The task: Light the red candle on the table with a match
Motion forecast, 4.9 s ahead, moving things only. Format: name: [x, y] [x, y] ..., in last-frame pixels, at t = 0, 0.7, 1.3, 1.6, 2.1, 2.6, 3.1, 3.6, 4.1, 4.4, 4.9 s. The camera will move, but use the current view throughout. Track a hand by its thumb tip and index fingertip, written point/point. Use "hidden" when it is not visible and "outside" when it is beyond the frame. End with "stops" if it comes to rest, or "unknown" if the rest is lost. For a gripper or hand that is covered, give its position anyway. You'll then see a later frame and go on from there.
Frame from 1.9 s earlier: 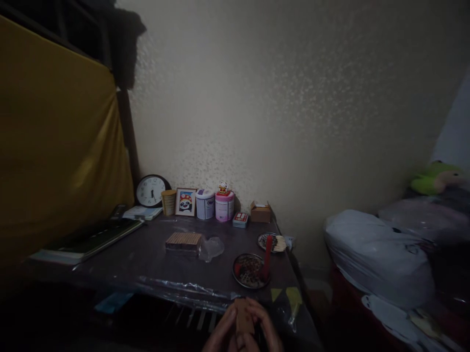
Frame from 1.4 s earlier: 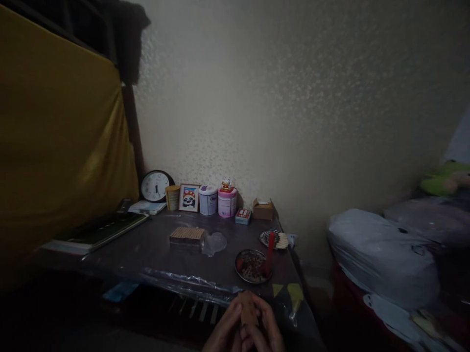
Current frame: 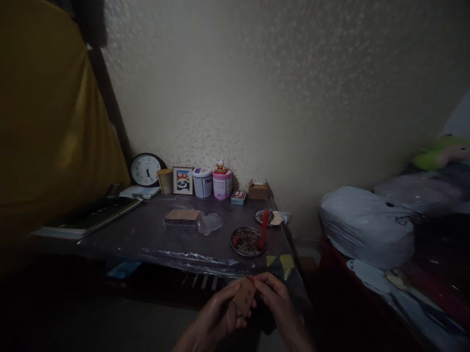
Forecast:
small brown matchbox: [245, 295] [241, 295] [241, 296] [242, 295] [241, 296] [241, 297] [241, 302] [242, 306] [243, 306] [246, 310] [251, 314]
left hand: [240, 282]/[252, 283] [239, 282]/[250, 284] [239, 282]/[252, 282] [239, 283]/[251, 277] [238, 283]/[248, 274] [238, 281]/[248, 279] [239, 284]/[249, 285] [242, 289]/[252, 290] [241, 290]/[251, 291] [239, 303]/[251, 292] [240, 325]/[252, 296]
right hand: [255, 280]/[253, 286] [253, 281]/[249, 285] [251, 285]/[248, 284] [252, 285]/[252, 288] [251, 286]/[250, 287] [252, 288]/[248, 292] [253, 295]/[253, 300] [254, 301]/[253, 303] [255, 299]/[255, 302] [257, 298]/[258, 301] [260, 301]/[262, 304]

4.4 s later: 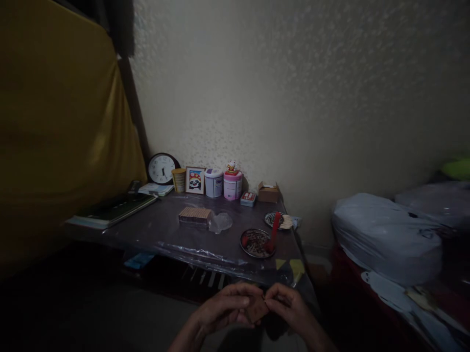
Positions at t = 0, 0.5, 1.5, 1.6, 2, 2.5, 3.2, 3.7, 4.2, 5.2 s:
small brown matchbox: [256, 310] [260, 314] [253, 284] [254, 283] [257, 284] [258, 279] [257, 275] [256, 275] [257, 274] [258, 269]
wooden matchstick: hidden hidden [283, 270] [282, 270] [279, 268] [280, 268] [267, 274] [267, 273] [266, 275] [268, 267]
left hand: [249, 302]/[260, 293] [250, 322]/[262, 297] [250, 293]/[253, 273] [251, 293]/[254, 272] [255, 294]/[256, 273] [253, 284]/[255, 270] [253, 280]/[254, 272] [253, 279]/[254, 272] [252, 279]/[253, 272] [253, 271]/[254, 267]
right hand: [266, 300]/[267, 303] [269, 302]/[271, 306] [278, 278]/[278, 283] [276, 277]/[277, 280] [273, 273]/[275, 275] [276, 273]/[281, 267] [272, 279]/[269, 276] [274, 281]/[270, 279] [273, 282]/[268, 278] [275, 274]/[269, 270]

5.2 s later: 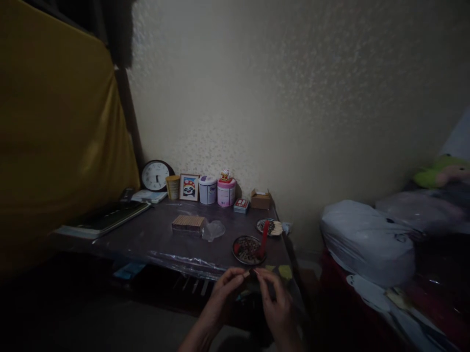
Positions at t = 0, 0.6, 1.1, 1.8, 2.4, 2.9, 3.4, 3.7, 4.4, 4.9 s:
small brown matchbox: [248, 276] [252, 275] [245, 274] [252, 274] [239, 273] [229, 272] stops
wooden matchstick: [256, 274] [260, 275] [277, 262] [269, 275] [279, 261] [280, 261] [280, 258] [279, 256] [278, 240] [277, 226]
left hand: [243, 278]/[243, 274] [247, 275]/[248, 272] [239, 274]/[241, 273] [247, 273]/[249, 271] [235, 271]/[236, 271] [223, 272]/[226, 271] stops
right hand: [262, 280]/[258, 276] [268, 281]/[262, 277] [283, 266]/[281, 266] [272, 281]/[268, 278] [287, 266]/[285, 267] [288, 265]/[285, 264] [287, 263]/[285, 261] [287, 259]/[285, 260] [288, 245]/[288, 246] [285, 228]/[285, 229]

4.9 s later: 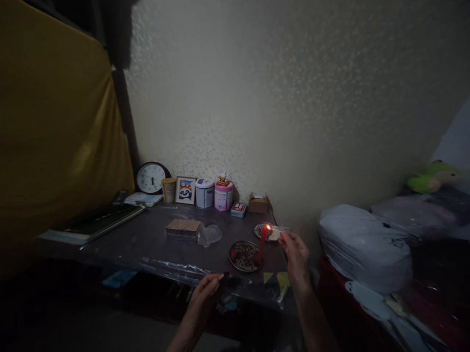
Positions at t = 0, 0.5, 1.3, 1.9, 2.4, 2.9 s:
wooden matchstick: [275, 231] [273, 227] [271, 225] [273, 226] [302, 221] [373, 257]
right hand: [283, 233]/[283, 234] [281, 229]/[279, 231] [279, 228]/[277, 231] [280, 230]/[279, 231] [314, 229]/[312, 232] [351, 247]/[343, 259]

